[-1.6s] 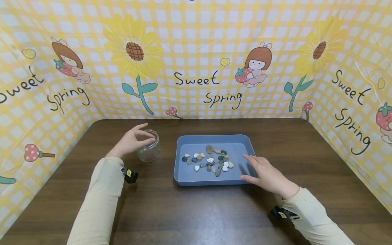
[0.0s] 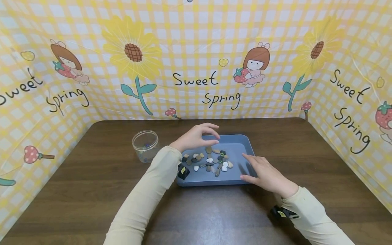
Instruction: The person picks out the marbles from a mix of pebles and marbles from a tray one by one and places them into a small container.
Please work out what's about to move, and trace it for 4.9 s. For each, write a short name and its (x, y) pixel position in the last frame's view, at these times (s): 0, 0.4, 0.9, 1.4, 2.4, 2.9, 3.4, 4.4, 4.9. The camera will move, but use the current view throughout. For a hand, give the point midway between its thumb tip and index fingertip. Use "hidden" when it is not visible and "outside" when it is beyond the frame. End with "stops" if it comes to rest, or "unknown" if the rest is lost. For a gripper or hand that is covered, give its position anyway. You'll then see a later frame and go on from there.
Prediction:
small glass marble: (222, 155) (222, 155) (222, 155) (224, 154) (223, 153) (222, 151) (221, 148) (215, 144) (208, 141)
left hand: (211, 141) (215, 145) (218, 149) (218, 153) (216, 154) (215, 152) (214, 149) (208, 144) (201, 143)

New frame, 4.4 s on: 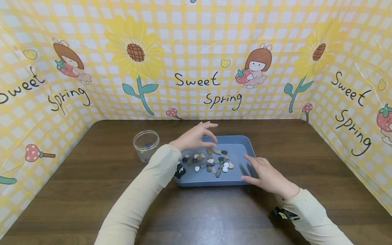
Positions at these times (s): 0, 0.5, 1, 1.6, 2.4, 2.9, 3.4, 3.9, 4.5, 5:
small glass marble: (216, 144) (210, 142) (199, 138) (182, 133) (162, 132) (157, 135) (157, 138) (156, 141) hidden hidden
left hand: (209, 145) (202, 143) (192, 140) (175, 135) (155, 132) (151, 135) (150, 139) (150, 141) (152, 131) (181, 133)

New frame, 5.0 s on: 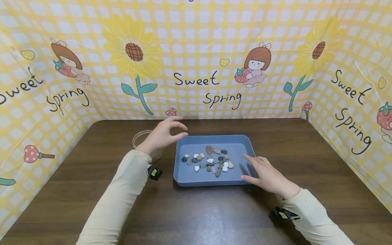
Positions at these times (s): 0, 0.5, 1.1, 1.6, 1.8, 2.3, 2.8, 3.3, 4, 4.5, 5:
greenish glass marble: (221, 161) (221, 161) (221, 161) (221, 161) (221, 161) (222, 161) (222, 161) (222, 160) (221, 155) (218, 151) (216, 148)
left hand: (181, 133) (203, 139) (215, 151) (216, 154) (215, 157) (216, 160) (215, 161) (215, 161) (214, 154) (210, 151) (209, 149)

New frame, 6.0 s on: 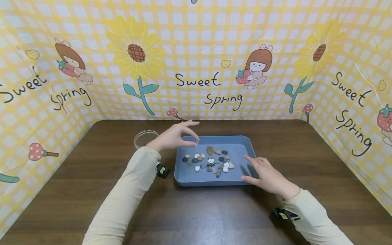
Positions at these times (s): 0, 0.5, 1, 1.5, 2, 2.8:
greenish glass marble: (197, 142) (184, 139) (176, 136) (165, 134) (158, 134) (155, 140)
left hand: (191, 144) (179, 141) (169, 137) (159, 136) (152, 136) (150, 140)

